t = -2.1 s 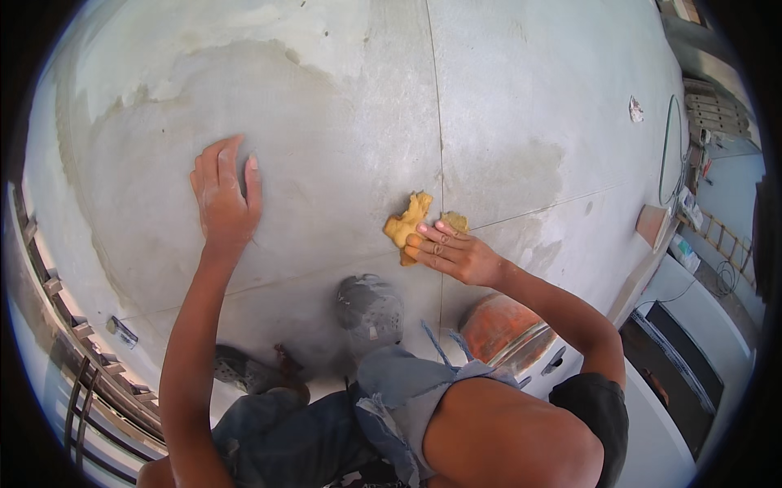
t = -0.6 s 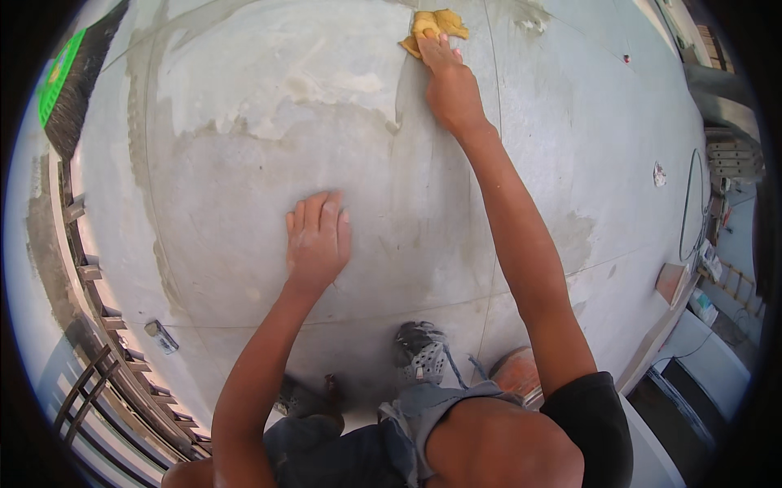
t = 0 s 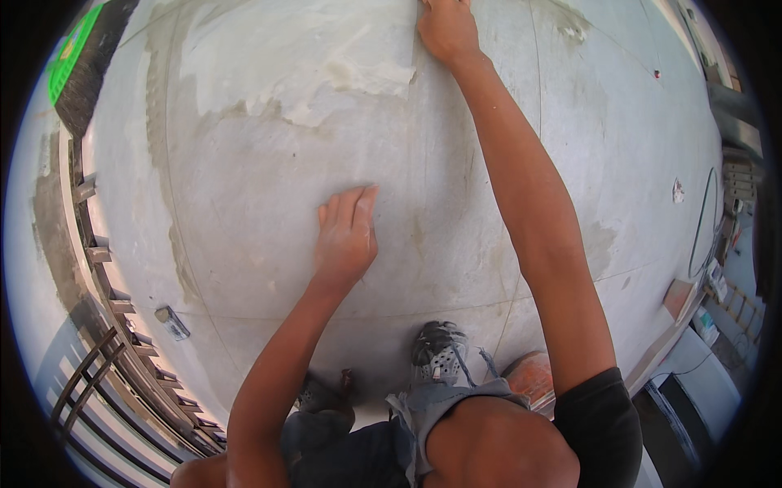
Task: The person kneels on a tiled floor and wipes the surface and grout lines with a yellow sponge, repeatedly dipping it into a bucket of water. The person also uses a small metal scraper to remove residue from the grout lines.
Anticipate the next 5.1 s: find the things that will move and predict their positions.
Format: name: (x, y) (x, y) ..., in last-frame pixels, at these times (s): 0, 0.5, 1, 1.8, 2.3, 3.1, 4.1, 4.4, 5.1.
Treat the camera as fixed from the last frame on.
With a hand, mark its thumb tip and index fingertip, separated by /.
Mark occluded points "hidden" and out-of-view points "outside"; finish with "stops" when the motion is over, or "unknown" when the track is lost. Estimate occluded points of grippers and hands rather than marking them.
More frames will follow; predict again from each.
yellow sponge: (427, 85) (398, 111) (357, 80) (343, 20) (428, 179) (495, 30) (442, 232) (483, 172) (318, 272)
left hand: (365, 214)/(373, 188) (346, 217)/(356, 184) (352, 212)/(340, 175) (363, 219)/(330, 175) (356, 200)/(325, 158) (365, 215)/(333, 172) (341, 201)/(307, 158) (258, 334)/(232, 229) (268, 375)/(257, 337)
right hand: (429, 7)/outside (400, 157)/(384, 123) (377, 132)/(351, 103) (356, 67)/(333, 36) (455, 145)/(454, 125) (487, 36)/(490, 22) (456, 244)/(438, 230) (497, 199)/(483, 179) (341, 316)/(318, 300)

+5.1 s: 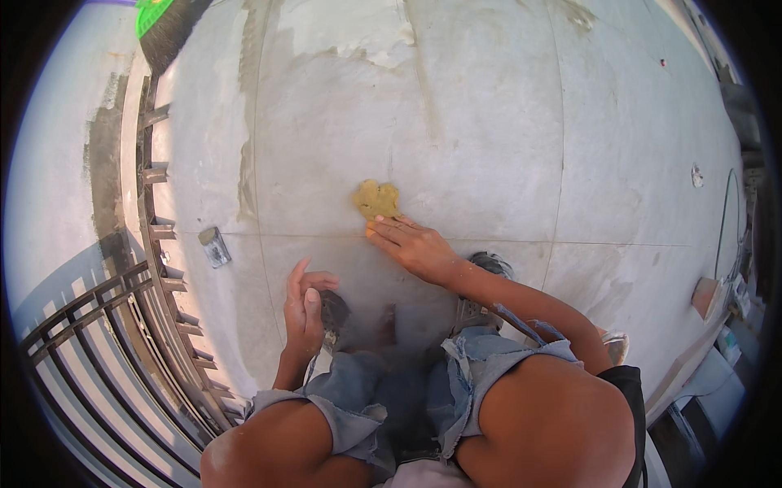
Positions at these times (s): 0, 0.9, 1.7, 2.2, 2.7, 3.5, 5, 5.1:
yellow sponge: (376, 204) (414, 63) (434, 95) (499, 237) (607, 364) (583, 374) (570, 349) (561, 352)
left hand: (312, 288)/(306, 256) (339, 283)/(333, 260) (331, 283)/(328, 261) (320, 277)/(320, 256) (307, 268)/(310, 249) (306, 261)/(314, 251) (316, 261)/(323, 254) (315, 260)/(322, 253)
right hand: (392, 251)/(372, 231) (412, 86)/(396, 59) (434, 120)/(415, 97) (516, 212)/(502, 208) (611, 366)/(602, 363) (611, 359)/(591, 367) (536, 344)/(545, 332) (533, 347)/(540, 332)

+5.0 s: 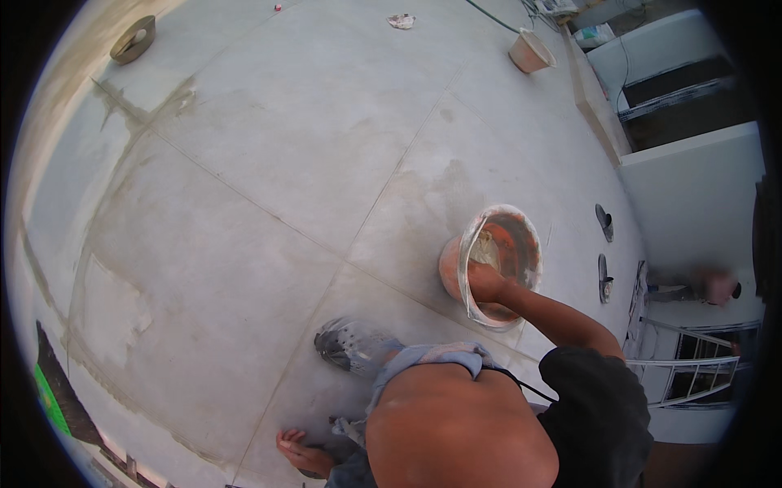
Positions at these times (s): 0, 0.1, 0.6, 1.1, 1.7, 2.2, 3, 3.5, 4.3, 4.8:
yellow sponge: (484, 253) (483, 260) (494, 260) (485, 258) (426, 258) (284, 253) (311, 389) (314, 390) (272, 362) (233, 400)
left hand: (278, 442)/(280, 430) (277, 441)/(280, 430) (271, 440)/(272, 430) (271, 442)/(271, 431) (288, 434)/(288, 422) (301, 435)/(298, 424) (337, 438)/(338, 431) (343, 440)/(345, 434) (372, 460)/(374, 453) (386, 456)/(390, 451)
right hand: (458, 288)/(452, 272) (461, 288)/(451, 275) (482, 257)/(481, 266) (486, 241)/(483, 263) (487, 237)/(497, 254) (290, 259)/(277, 258) (322, 392)/(309, 386) (324, 392)/(317, 381) (277, 374)/(270, 350) (219, 399)/(223, 399)

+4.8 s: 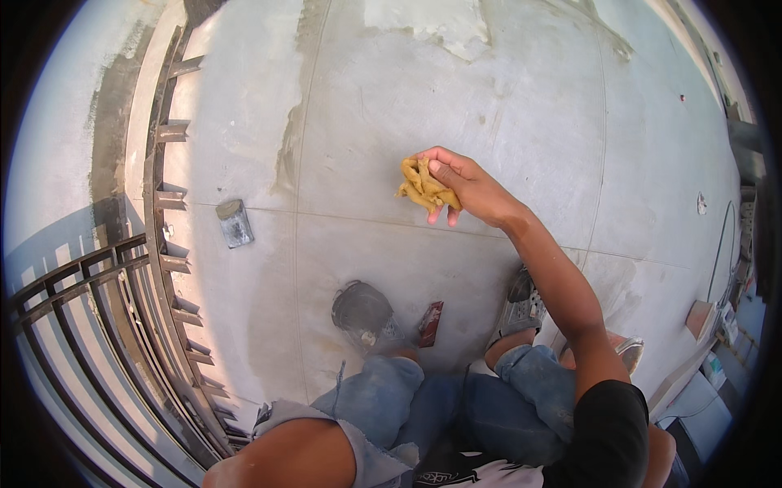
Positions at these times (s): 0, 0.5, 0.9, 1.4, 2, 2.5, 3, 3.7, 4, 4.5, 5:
yellow sponge: (425, 184) (397, 237) (414, 260) (420, 235) (571, 73) (461, 57) (533, 53) (354, 130) (537, 25) (307, 175) (405, 56)
left hand: (354, 364)/(359, 365) (349, 274)/(335, 247) (381, 259)/(385, 249) (388, 225)/(388, 211) (379, 247)/(382, 237) (371, 252)/(372, 240) (369, 254)/(371, 243) (370, 253)/(371, 242) (377, 255)/(379, 243) (380, 260)/(381, 251) (384, 259)/(387, 251)
right hand: (427, 168)/(411, 170) (413, 226)/(395, 215) (403, 255)/(398, 241) (416, 223)/(417, 219) (565, 75)/(578, 74) (451, 70)/(454, 49) (537, 75)/(530, 48) (362, 157)/(348, 133) (525, 38)/(526, 22) (318, 187)/(298, 170) (413, 83)/(396, 59)

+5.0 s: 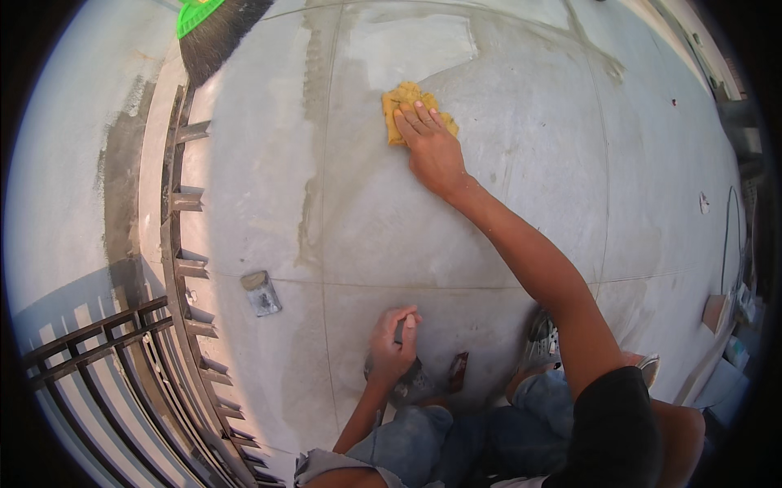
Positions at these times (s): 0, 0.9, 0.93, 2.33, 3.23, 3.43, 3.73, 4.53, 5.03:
yellow sponge: (414, 113) (354, 194) (364, 157) (563, 111) (422, 229) (489, 136) (576, 82) (563, 50) (372, 34)
left hand: (411, 317)/(413, 308) (401, 328)/(412, 309) (403, 327)/(412, 308) (387, 332)/(389, 302) (344, 286)/(353, 268) (361, 206)/(357, 187) (432, 183)/(420, 155) (426, 198)/(420, 163) (430, 200)/(425, 167)
right hand: (424, 141)/(406, 117) (382, 218)/(355, 211) (388, 185)/(364, 172) (563, 143)/(552, 114) (430, 248)/(416, 223) (497, 163)/(491, 133) (567, 91)/(574, 81) (561, 60)/(556, 44) (360, 40)/(362, 25)

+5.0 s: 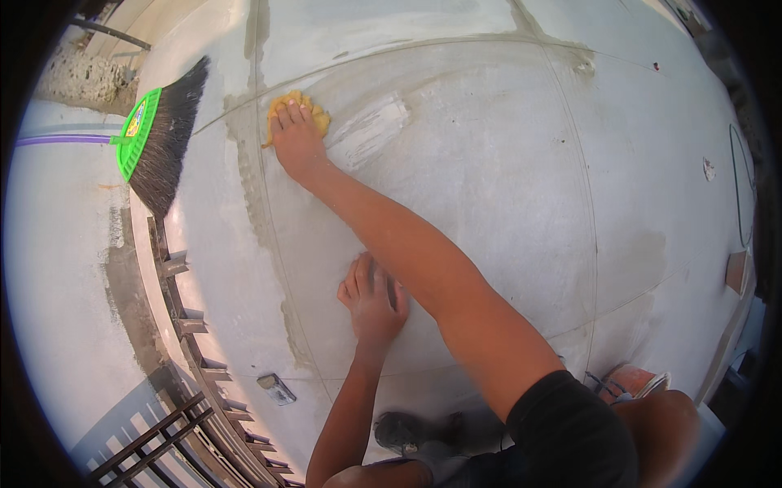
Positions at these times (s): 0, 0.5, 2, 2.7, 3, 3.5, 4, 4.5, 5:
yellow sponge: (297, 118) (473, 74) (284, 109) (274, 124) (281, 236) (400, 63) (381, 69) (436, 126) (508, 86)
left hand: (396, 285)/(383, 258) (401, 278)/(390, 251) (409, 276)/(397, 251) (413, 277)/(399, 249) (406, 284)/(397, 254) (395, 281)/(390, 250) (398, 283)/(393, 252) (392, 280)/(389, 251) (384, 285)/(381, 256)
right hand: (287, 131)/(283, 112) (469, 100)/(455, 73) (285, 129)/(278, 107) (274, 167)/(260, 146) (297, 242)/(272, 234) (397, 69)/(398, 47) (371, 87)/(379, 63) (421, 116)/(424, 118) (492, 87)/(526, 70)

